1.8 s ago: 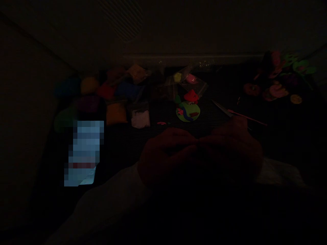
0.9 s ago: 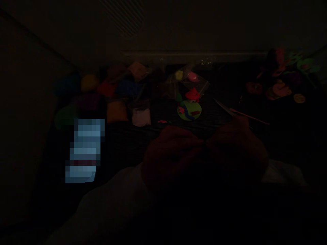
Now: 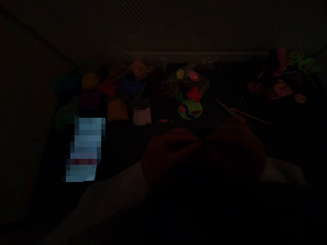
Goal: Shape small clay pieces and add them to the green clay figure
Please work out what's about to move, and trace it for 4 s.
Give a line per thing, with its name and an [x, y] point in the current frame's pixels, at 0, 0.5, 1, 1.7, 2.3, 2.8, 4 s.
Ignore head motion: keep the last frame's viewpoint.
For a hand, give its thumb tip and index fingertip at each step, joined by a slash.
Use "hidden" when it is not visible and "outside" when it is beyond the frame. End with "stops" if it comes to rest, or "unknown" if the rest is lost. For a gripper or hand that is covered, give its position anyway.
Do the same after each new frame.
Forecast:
small dark clay piece: [203, 140] [200, 141] [201, 142] [199, 142] [199, 140] [196, 126] hidden
left hand: [199, 147]/[201, 145] [197, 144]/[199, 144] [198, 145]/[198, 146] [198, 146]/[197, 146] [196, 142]/[197, 143] [173, 126]/[176, 121] [177, 128]/[182, 113]
right hand: [206, 148]/[206, 140] [206, 148]/[206, 142] [205, 149]/[205, 143] [203, 149]/[203, 143] [205, 148]/[203, 143] [203, 131]/[201, 127] [190, 113]/[188, 112]

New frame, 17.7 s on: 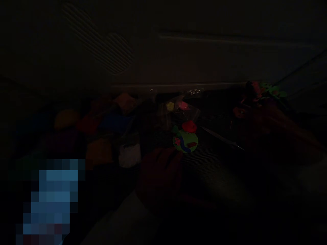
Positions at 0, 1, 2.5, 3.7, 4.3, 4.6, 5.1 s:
thin pink sculpting tool: hidden [210, 152] [206, 144] [205, 144] [205, 144] [205, 143] [212, 144]
left hand: [179, 166]/[182, 154] [170, 154]/[173, 141] stops

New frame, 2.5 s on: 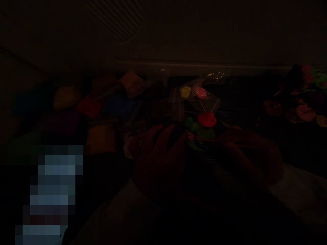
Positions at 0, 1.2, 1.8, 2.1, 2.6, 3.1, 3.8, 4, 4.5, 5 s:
thin pink sculpting tool: [228, 144] [227, 143] [227, 143] [227, 142] [238, 145] [233, 145] [229, 143] [228, 143] [228, 148] [229, 147]
right hand: [225, 148]/[218, 143] [225, 147]/[219, 144] [224, 148]/[218, 144] [224, 147]/[218, 143] [235, 151]/[230, 147] [230, 149]/[223, 145] [227, 148]/[221, 142] [225, 147]/[219, 142] [229, 154]/[221, 148] [226, 152]/[219, 146]

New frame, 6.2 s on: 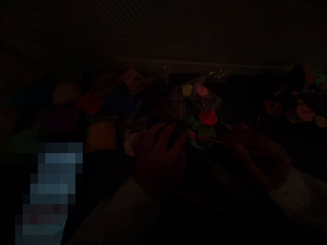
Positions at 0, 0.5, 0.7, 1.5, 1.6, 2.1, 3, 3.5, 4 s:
thin pink sculpting tool: [237, 147] [247, 145] [250, 149] [238, 156] [238, 156] [238, 156] [238, 158] [231, 157] [233, 157]
left hand: [183, 148]/[187, 133] [183, 149]/[187, 133] [184, 149]/[188, 135] [198, 153]/[200, 136] [199, 153]/[200, 136] [199, 152]/[200, 135] [189, 147]/[186, 137] stops
right hand: [232, 152]/[226, 150] [240, 152]/[234, 146] [243, 159]/[236, 150] [233, 159]/[223, 152] [234, 159]/[223, 153] [233, 159]/[222, 154] [234, 162]/[227, 157] [231, 161]/[223, 157] [232, 161]/[224, 159]

